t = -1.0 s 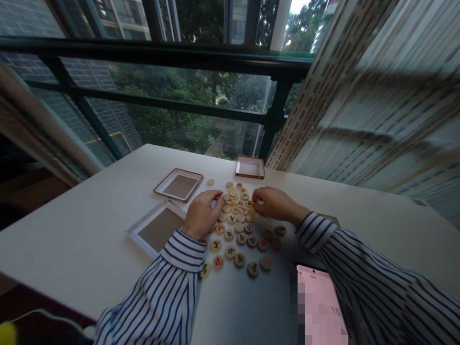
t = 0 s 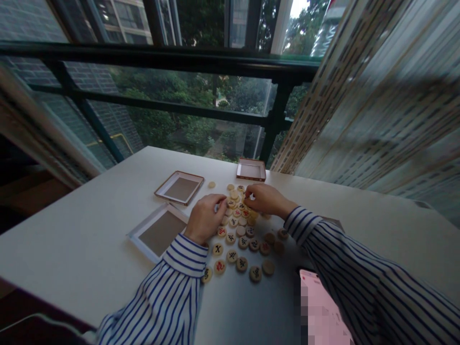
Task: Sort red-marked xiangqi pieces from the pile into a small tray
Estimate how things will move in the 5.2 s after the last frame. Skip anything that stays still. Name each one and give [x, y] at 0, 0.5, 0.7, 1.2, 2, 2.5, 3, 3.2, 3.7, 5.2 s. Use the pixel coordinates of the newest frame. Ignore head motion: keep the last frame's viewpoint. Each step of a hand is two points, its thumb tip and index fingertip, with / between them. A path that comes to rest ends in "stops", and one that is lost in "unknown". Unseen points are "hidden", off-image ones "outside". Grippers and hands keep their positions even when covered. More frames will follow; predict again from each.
red-marked round wooden xiangqi piece: [246, 202] [253, 198] [253, 198] [261, 199] [263, 190] [265, 195] [273, 202] [279, 206] [298, 212] [341, 205]
left hand: [226, 202]/[228, 199] [225, 203]/[228, 200] [226, 203]/[228, 200] [227, 203]/[230, 200] [229, 205]/[232, 201] [229, 205]/[232, 202] [229, 203]/[230, 198] [238, 205]/[239, 199] [265, 212]/[263, 204] [340, 205]/[331, 201]
right hand: [246, 201]/[247, 198] [254, 196]/[254, 196] [254, 197]/[254, 197] [265, 201]/[260, 197] [266, 188]/[263, 185] [267, 192]/[261, 190] [276, 202]/[270, 197] [282, 208]/[277, 202] [301, 213]/[294, 206] [350, 210]/[342, 202]

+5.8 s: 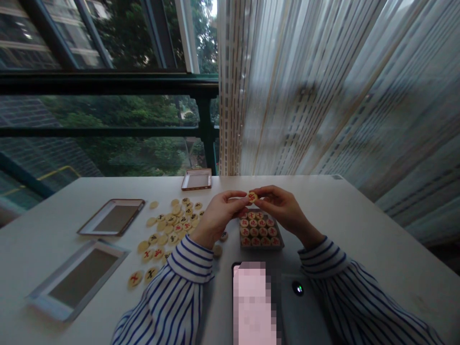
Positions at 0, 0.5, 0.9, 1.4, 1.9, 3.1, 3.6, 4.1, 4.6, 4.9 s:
red-marked round wooden xiangqi piece: [252, 196] [251, 202] [252, 199] [250, 200] [252, 201] [266, 202] [268, 209] stops
left hand: [251, 199]/[247, 196] [250, 201]/[245, 196] [253, 204]/[248, 196] [250, 201]/[245, 196] [251, 200]/[250, 197] [242, 211]/[242, 203] [241, 213]/[241, 206] stops
right hand: [256, 203]/[254, 194] [255, 202]/[254, 198] [256, 200]/[256, 194] [253, 203]/[250, 195] [254, 208]/[251, 197] [267, 206]/[265, 200] [268, 212]/[269, 209] stops

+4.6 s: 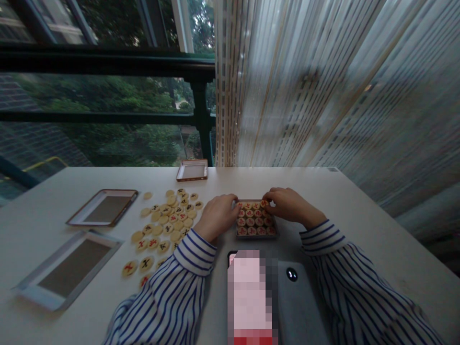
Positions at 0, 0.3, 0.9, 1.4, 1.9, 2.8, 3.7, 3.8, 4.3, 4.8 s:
left hand: [240, 205]/[238, 200] [240, 205]/[238, 200] [240, 204]/[237, 200] [240, 205]/[238, 201] [252, 212]/[253, 212] [258, 215]/[262, 205] [263, 217]/[264, 204] [263, 217]/[264, 204] [262, 217]/[263, 204] [263, 219]/[263, 213]
right hand: [266, 205]/[264, 203] [266, 205]/[264, 203] [268, 205]/[266, 202] [267, 204]/[264, 204] [277, 208]/[268, 208] [282, 212]/[267, 209] [280, 209]/[266, 208] [280, 209]/[265, 207] [281, 209]/[265, 206] [285, 217]/[269, 216]

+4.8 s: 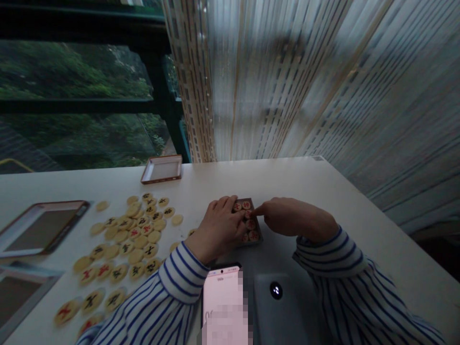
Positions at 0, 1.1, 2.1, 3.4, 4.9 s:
left hand: [245, 221]/[246, 214] [246, 221]/[248, 213] [246, 225]/[252, 218] [247, 229]/[251, 224] [217, 207]/[220, 213]
right hand: [269, 217]/[252, 216] [264, 221]/[253, 222] [271, 222]/[257, 227] [265, 224]/[255, 228] [255, 207]/[255, 208]

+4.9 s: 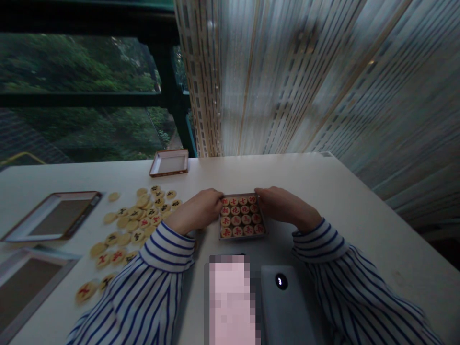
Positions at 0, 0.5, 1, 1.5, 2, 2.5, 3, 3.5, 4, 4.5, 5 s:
left hand: [223, 201]/[225, 207] [223, 202]/[225, 208] [222, 202]/[225, 207] [223, 202]/[227, 207] [211, 186]/[215, 177] [187, 182]/[197, 168] [106, 251]/[113, 230] [66, 326]/[72, 303] outside/[89, 315] [88, 333]/[93, 307] [81, 327]/[87, 305]
right hand: [260, 202]/[260, 204] [261, 201]/[259, 203] [261, 201]/[259, 203] [263, 201]/[260, 203] [263, 190]/[257, 184] [250, 192]/[243, 186] [232, 208]/[226, 201] [214, 240]/[205, 227] [194, 273]/[189, 259] [168, 296]/[164, 283] [154, 293]/[163, 281]

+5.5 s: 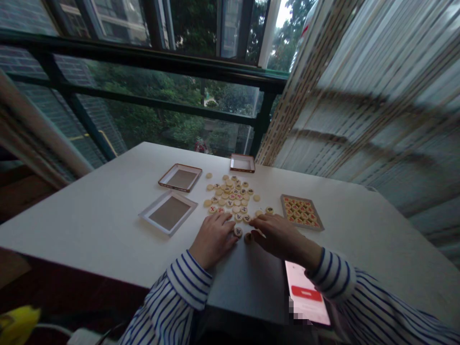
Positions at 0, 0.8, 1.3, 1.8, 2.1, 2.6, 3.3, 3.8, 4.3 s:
black-marked round wooden xiangqi piece: [237, 232] [238, 232] [241, 222] [250, 217] [257, 213] [264, 208] [277, 198] [285, 194] [293, 190]
left hand: [236, 239]/[238, 227] [238, 237]/[239, 228] [241, 228]/[241, 218] [250, 220]/[250, 210] [258, 217]/[256, 208] [264, 213]/[265, 204] [277, 202]/[278, 194] [285, 198]/[286, 188] [293, 194]/[294, 186]
right hand: [255, 233]/[252, 230] [258, 231]/[253, 227] [264, 226]/[258, 224] [271, 221]/[265, 219] [277, 220]/[270, 216] [287, 214]/[280, 209] [298, 202]/[290, 199] [305, 194]/[300, 198] [311, 191]/[307, 196]

